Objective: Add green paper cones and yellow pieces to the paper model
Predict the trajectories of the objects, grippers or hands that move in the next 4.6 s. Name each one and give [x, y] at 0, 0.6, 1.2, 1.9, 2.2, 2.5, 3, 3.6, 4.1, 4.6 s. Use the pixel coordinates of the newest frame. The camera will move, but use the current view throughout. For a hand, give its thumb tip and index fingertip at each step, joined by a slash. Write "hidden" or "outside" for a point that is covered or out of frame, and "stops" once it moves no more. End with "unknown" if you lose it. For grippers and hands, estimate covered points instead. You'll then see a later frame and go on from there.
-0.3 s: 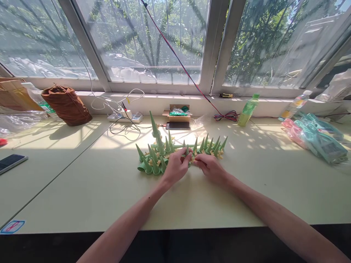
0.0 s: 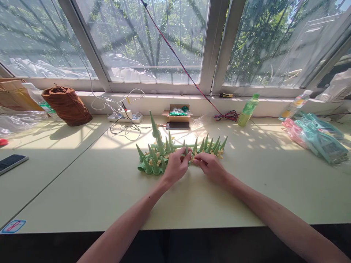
green paper cone: [187, 151] [187, 152] [191, 155] [188, 155] [188, 156] [188, 156] [189, 159] [189, 159] [181, 129] [185, 132]
left hand: [192, 153]/[193, 155] [192, 154]/[193, 156] [193, 157]/[193, 160] [189, 150]/[191, 149] [191, 150]/[192, 152] [190, 150]/[191, 153] [191, 152]/[192, 155] [193, 152]/[193, 156] [186, 128]/[183, 134] [188, 133]/[185, 140]

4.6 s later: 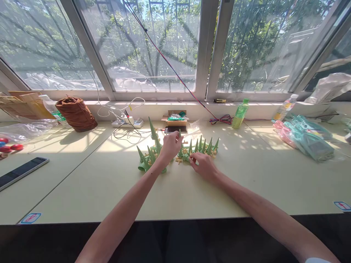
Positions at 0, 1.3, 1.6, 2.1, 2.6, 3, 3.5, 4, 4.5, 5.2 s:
green paper cone: [180, 153] [184, 153] [181, 152] [180, 160] [188, 166] [180, 166] [182, 165] [183, 168] [185, 166] [184, 164]
left hand: [183, 136]/[181, 142] [189, 156]/[187, 152] [183, 151]/[181, 148] [182, 154]/[183, 152] [190, 156]/[190, 158] [186, 151]/[186, 157] [185, 152]/[185, 160] [190, 155]/[188, 161] [187, 153]/[187, 161] [186, 151]/[182, 160]
right hand: [191, 159]/[191, 162] [190, 161]/[191, 161] [189, 161]/[189, 160] [186, 168]/[179, 166] [190, 164]/[188, 166] [193, 158]/[191, 162] [195, 156]/[191, 156] [196, 156]/[191, 156] [195, 157]/[192, 161] [192, 158]/[191, 163]

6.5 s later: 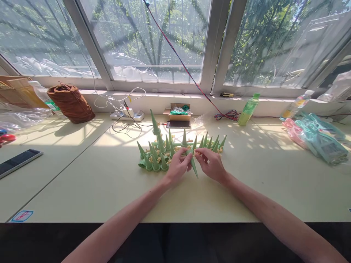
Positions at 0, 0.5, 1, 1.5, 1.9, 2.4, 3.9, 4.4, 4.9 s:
green paper cone: [194, 164] [192, 162] [192, 162] [194, 159] [195, 156] [196, 150] [197, 151] [199, 157] [196, 155]
small yellow paper piece: [195, 152] [196, 154] [196, 153] [199, 152] stops
left hand: [195, 153]/[191, 156] [194, 152]/[191, 156] [194, 155]/[193, 156] [195, 154]/[191, 148] [197, 156]/[194, 157] [198, 157]/[193, 152] [192, 151]/[194, 163] [197, 155]/[196, 164] [198, 159]/[193, 155]
right hand: [197, 155]/[195, 154] [197, 155]/[196, 156] [196, 154]/[200, 162] [200, 152]/[201, 158] [201, 151]/[204, 160] [204, 150]/[206, 159] [203, 150]/[204, 158] stops

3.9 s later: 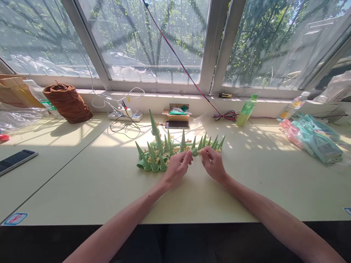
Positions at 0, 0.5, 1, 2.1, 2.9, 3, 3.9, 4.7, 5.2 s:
left hand: [191, 152]/[192, 163] [196, 155]/[195, 164] [197, 160]/[192, 155] [197, 158]/[193, 164] [192, 153]/[192, 154] [191, 151]/[192, 163] [198, 161]/[194, 155] [191, 149]/[198, 165] [197, 159]/[195, 164]

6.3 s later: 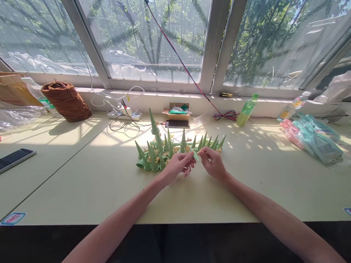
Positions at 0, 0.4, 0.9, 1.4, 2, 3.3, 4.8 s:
green paper cone: [195, 156] [196, 159] [194, 155] [194, 160] [191, 163] [190, 164] [187, 166]
left hand: [194, 152]/[196, 165] [198, 160]/[193, 160] [196, 159]/[194, 155] [195, 153]/[194, 147] [193, 151]/[192, 156] [194, 152]/[194, 153] [195, 159]/[194, 164]
right hand: [200, 152]/[202, 159] [200, 152]/[203, 160] [199, 151]/[203, 160] [199, 152]/[204, 162] [196, 156]/[199, 164] [195, 155]/[200, 167] [195, 159]/[206, 167]

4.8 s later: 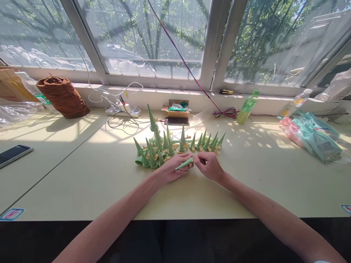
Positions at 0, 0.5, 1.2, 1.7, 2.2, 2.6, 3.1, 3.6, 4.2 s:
green paper cone: [185, 164] [188, 166] [185, 168] [184, 168] [185, 168] [183, 173] stops
small yellow paper piece: hidden hidden hidden hidden hidden hidden [192, 152] [200, 147] [196, 149]
left hand: [194, 156]/[193, 161] [193, 153]/[193, 155] [182, 153]/[185, 153] [175, 159]/[183, 155] [174, 161]/[182, 160] [184, 152]/[188, 153] [194, 152]/[190, 154] [188, 149]/[186, 151] [188, 158]/[189, 154]
right hand: [194, 156]/[205, 164] [193, 156]/[202, 164] [193, 155]/[197, 161] [191, 158]/[194, 164] [190, 161]/[191, 164] [190, 161]/[187, 161] [191, 156]/[191, 156] [200, 149]/[201, 149] [197, 151]/[197, 149]

